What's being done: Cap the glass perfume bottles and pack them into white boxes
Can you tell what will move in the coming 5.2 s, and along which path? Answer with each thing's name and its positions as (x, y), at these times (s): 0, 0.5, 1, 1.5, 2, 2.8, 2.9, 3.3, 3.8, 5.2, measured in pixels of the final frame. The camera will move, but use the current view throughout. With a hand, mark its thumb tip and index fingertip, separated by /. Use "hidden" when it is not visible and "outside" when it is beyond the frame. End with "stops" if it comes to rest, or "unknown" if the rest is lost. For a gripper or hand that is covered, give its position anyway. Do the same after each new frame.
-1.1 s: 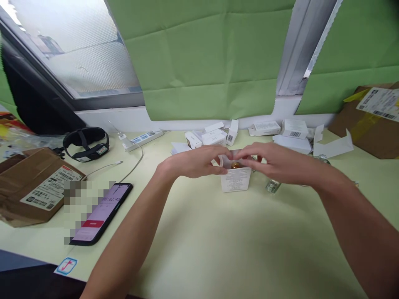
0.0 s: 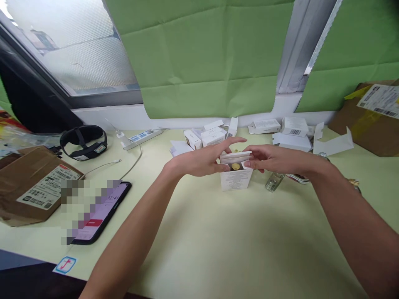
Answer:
left hand: (232, 168)/(244, 143) (233, 160)/(237, 151) (234, 161)/(237, 162) (232, 169)/(236, 166) (232, 172)/(236, 167) (232, 171)/(240, 166) (233, 171)/(240, 165) (235, 166)/(237, 166) (235, 169)/(236, 167) (241, 174)/(243, 167)
right hand: (247, 167)/(245, 165) (246, 162)/(246, 167) (246, 165)/(249, 168) (245, 157)/(239, 157) (242, 165)/(237, 165) (242, 169)/(235, 166) (243, 165)/(236, 166) (243, 164)/(234, 163) (244, 166)/(234, 163) (270, 137)/(262, 127)

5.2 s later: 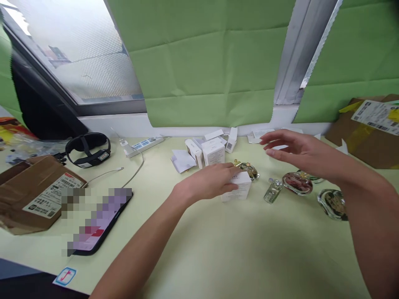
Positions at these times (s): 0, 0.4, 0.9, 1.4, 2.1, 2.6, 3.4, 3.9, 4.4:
white perfume box with printed text: (239, 186) (216, 170) (192, 169) (182, 173) stops
white perfume box with flower picture: (291, 140) (291, 140) (291, 140) (291, 140) (291, 140) (287, 145) (276, 158) (232, 211) (237, 204)
left hand: (240, 187)/(242, 179) (215, 166)/(216, 155) (192, 164)/(193, 154) (181, 168)/(185, 160) (211, 169)/(214, 162) (215, 173)/(217, 167) (231, 154)/(227, 142) (218, 193)/(220, 183) (216, 187)/(215, 188)
right hand: (267, 153)/(260, 142) (273, 147)/(267, 139) (276, 145)/(271, 140) (284, 144)/(280, 141) (329, 132)/(331, 127) unknown

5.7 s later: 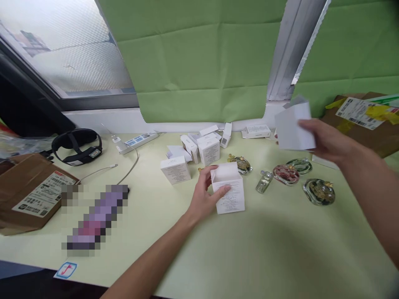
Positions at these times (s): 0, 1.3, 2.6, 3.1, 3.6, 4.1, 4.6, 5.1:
white perfume box with flower picture: (229, 191) (244, 205) (243, 208) (241, 207) (238, 202) stops
white cardboard box insert: (294, 126) (301, 172) (249, 179) (246, 177) (246, 178) (243, 186) (246, 192) (247, 190)
left hand: (229, 187)/(219, 170) (245, 209)/(233, 184) (246, 210)/(230, 180) (245, 208)/(228, 179) (242, 204)/(225, 176) (231, 195)/(230, 179) (233, 196)/(231, 181) (234, 196)/(231, 180)
right hand: (307, 117)/(284, 121) (286, 192)/(289, 167) (253, 190)/(254, 177) (254, 187)/(246, 179) (253, 190)/(251, 171) (256, 191)/(253, 173) (272, 189)/(262, 173) (264, 184)/(259, 178)

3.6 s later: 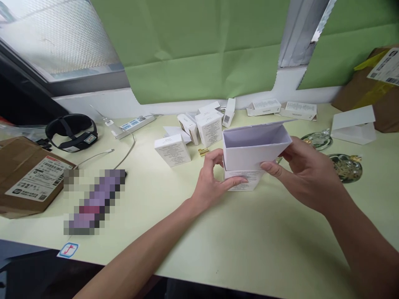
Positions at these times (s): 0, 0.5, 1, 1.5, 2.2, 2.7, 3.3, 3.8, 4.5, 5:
white cardboard box insert: (254, 148) (251, 155) (256, 158) (255, 159) (254, 160) (256, 163) (253, 166) (250, 169) (248, 170) (246, 172)
left hand: (247, 184)/(226, 153) (234, 172)/(233, 155) (236, 174)/(235, 157) (238, 175)/(235, 156) (239, 174)/(234, 156) (239, 176)/(236, 155) (240, 177)/(236, 157) (240, 176)/(236, 155) (237, 175)/(235, 156) (236, 172)/(235, 156)
right hand: (261, 166)/(260, 144) (265, 166)/(262, 144) (291, 160)/(278, 139) (278, 156)/(271, 149) (274, 158)/(266, 151) (266, 168)/(261, 155) (261, 172)/(257, 159) (254, 175)/(250, 164) (250, 180)/(244, 173) (250, 172)/(247, 169)

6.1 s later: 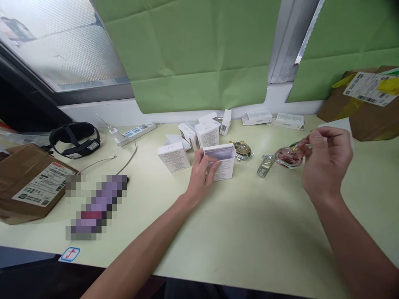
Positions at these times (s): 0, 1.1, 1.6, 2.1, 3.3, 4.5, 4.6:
white perfume box with flower picture: (221, 163) (218, 164) (222, 187) (224, 191) (217, 190) (202, 183) (202, 183)
round glass perfume bottle with green pattern: (303, 148) (303, 148) (303, 148) (303, 148) (305, 148) (241, 179) (240, 180)
left hand: (218, 163)/(218, 164) (219, 164)/(218, 162) (222, 168)/(220, 172) (222, 168)/(222, 166) (214, 167)/(220, 172) (232, 162)/(243, 161) (232, 162)/(243, 161)
right hand: (310, 135)/(319, 134) (295, 138)/(305, 137) unknown

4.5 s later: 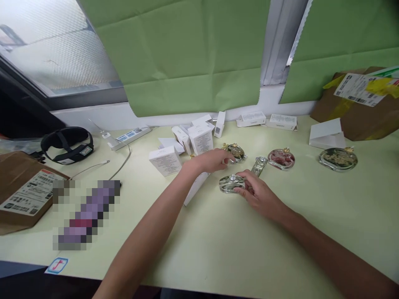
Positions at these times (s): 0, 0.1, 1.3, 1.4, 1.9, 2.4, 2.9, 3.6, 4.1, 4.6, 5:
round glass perfume bottle with green pattern: (231, 184) (230, 184) (223, 184) (224, 184) (221, 183) (224, 183) (229, 181) (228, 181) (229, 182) (225, 180) (223, 180)
small silver spray cap: hidden hidden hidden (226, 160) (236, 156) (245, 163) (240, 168) (229, 172) stops
left hand: (225, 165)/(235, 164) (225, 166)/(236, 164) (224, 164)/(225, 163) (224, 162)/(224, 161) (235, 157)/(238, 158) (217, 184)/(227, 170) (229, 197)/(224, 179) (226, 194)/(223, 183) (225, 193)/(222, 182) (225, 186)/(215, 179) (229, 165)/(231, 170)
right hand: (235, 186)/(233, 181) (235, 187)/(233, 182) (216, 200)/(227, 172) (216, 195)/(225, 172) (241, 157)/(235, 149) (248, 166)/(240, 160) (240, 171)/(237, 167) (233, 175)/(229, 173) (232, 176)/(228, 173) (233, 181)/(224, 169) (235, 178)/(227, 170)

